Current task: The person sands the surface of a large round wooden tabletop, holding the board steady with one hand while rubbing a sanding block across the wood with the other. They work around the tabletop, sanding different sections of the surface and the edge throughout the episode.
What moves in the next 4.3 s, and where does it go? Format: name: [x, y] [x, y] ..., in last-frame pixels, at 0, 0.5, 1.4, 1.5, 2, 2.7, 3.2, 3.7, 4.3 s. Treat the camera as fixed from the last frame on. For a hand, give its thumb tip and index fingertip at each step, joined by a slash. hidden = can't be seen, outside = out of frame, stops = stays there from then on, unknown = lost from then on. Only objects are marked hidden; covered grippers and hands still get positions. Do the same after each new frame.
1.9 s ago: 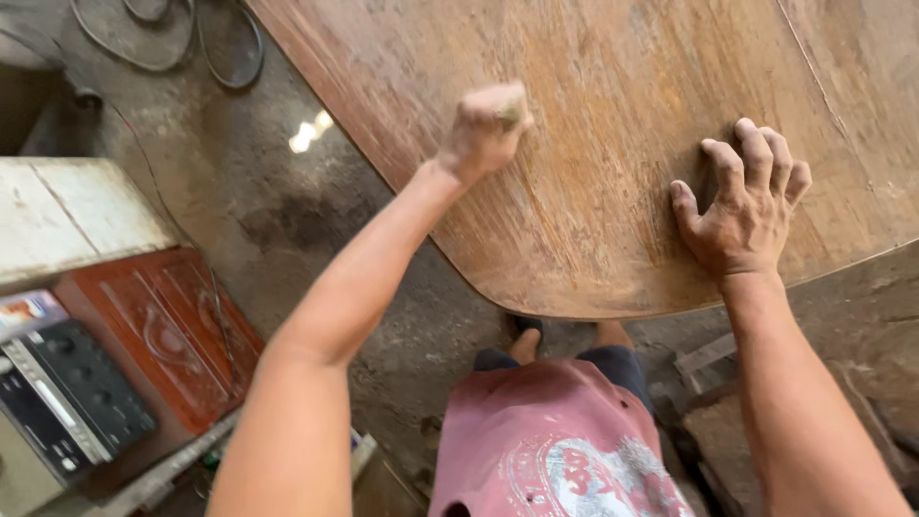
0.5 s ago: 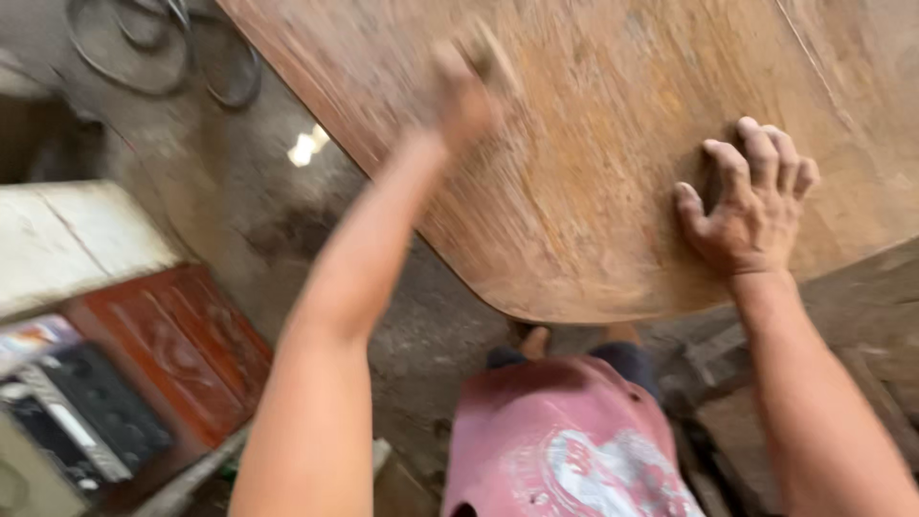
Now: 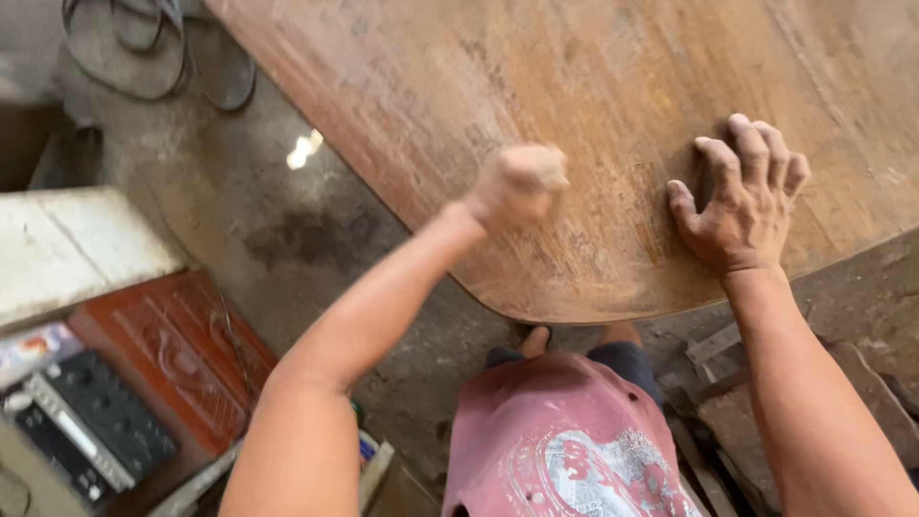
wooden-handled scraper: [546, 175] [491, 141] [516, 170] [559, 260] [540, 199] [601, 261] [490, 220] [516, 336] [704, 238]
left hand: [533, 114]/[525, 125] [526, 158]/[521, 172] [559, 211]/[553, 222] [574, 234]/[561, 233] [569, 219]/[557, 239] [617, 235]/[607, 241] [529, 217]/[512, 235] [560, 306]/[555, 319] [703, 267]/[697, 256]
right hand: [680, 191]/[708, 155] [679, 189]/[705, 147] [679, 183]/[703, 148] [681, 187]/[704, 149] [683, 190]/[704, 152] [676, 177]/[704, 144] [644, 217]/[651, 163] unknown

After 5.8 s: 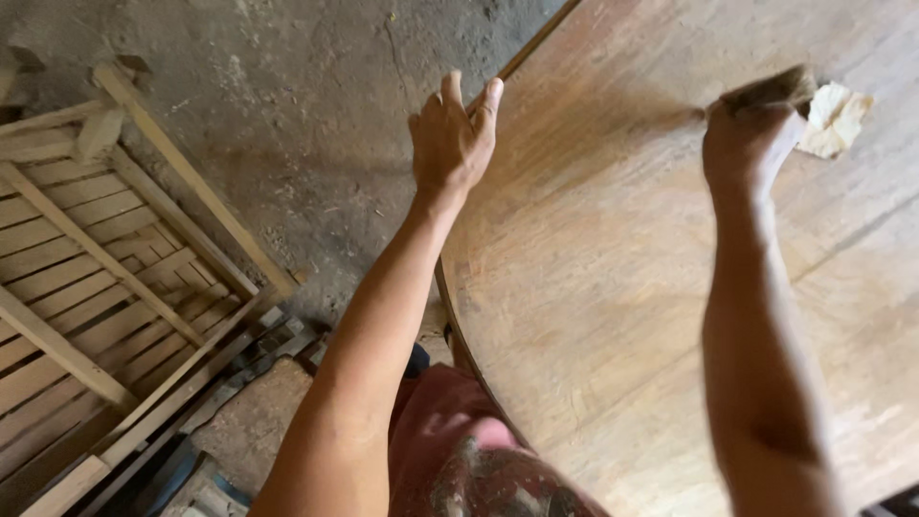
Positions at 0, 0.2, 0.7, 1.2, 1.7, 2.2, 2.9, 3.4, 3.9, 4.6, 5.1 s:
wooden-handled scraper: [761, 95] [500, 243] [651, 147] [758, 81] [792, 59] [680, 112] [753, 86] [796, 44] [680, 109] [778, 50] [807, 25]
right hand: [652, 139]/[662, 127] [557, 195]/[563, 180] [616, 168]/[613, 154] [679, 120]/[683, 98] [701, 104]/[704, 84] [651, 123]/[652, 106] [681, 114]/[683, 97] [717, 90]/[724, 59] [658, 128]/[660, 102] [712, 88]/[715, 61] [717, 72]/[721, 47]

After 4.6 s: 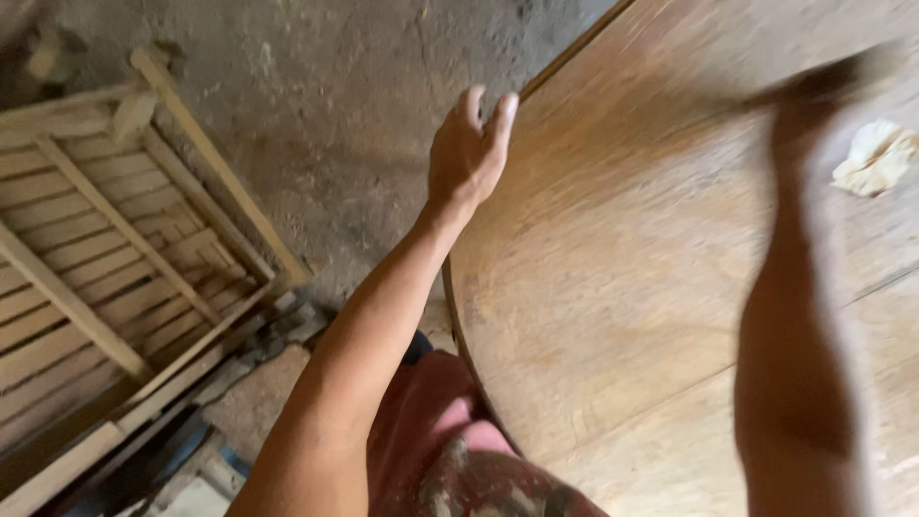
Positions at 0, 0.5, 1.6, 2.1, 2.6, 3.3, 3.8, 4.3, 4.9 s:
wooden-handled scraper: [821, 80] [856, 57] [632, 235] [814, 160] [713, 219] [721, 216] [900, 136] [905, 118] [855, 146]
left hand: [505, 99]/[476, 89] [511, 101]/[478, 90] [505, 106]/[474, 98] stops
right hand: [747, 114]/[753, 86] [754, 98]/[760, 73] [665, 211]/[663, 193] [754, 181]/[756, 164] [736, 192]/[735, 177] [721, 206]/[718, 193] [813, 158]/[812, 146] [828, 142]/[824, 132] [773, 168]/[767, 159]

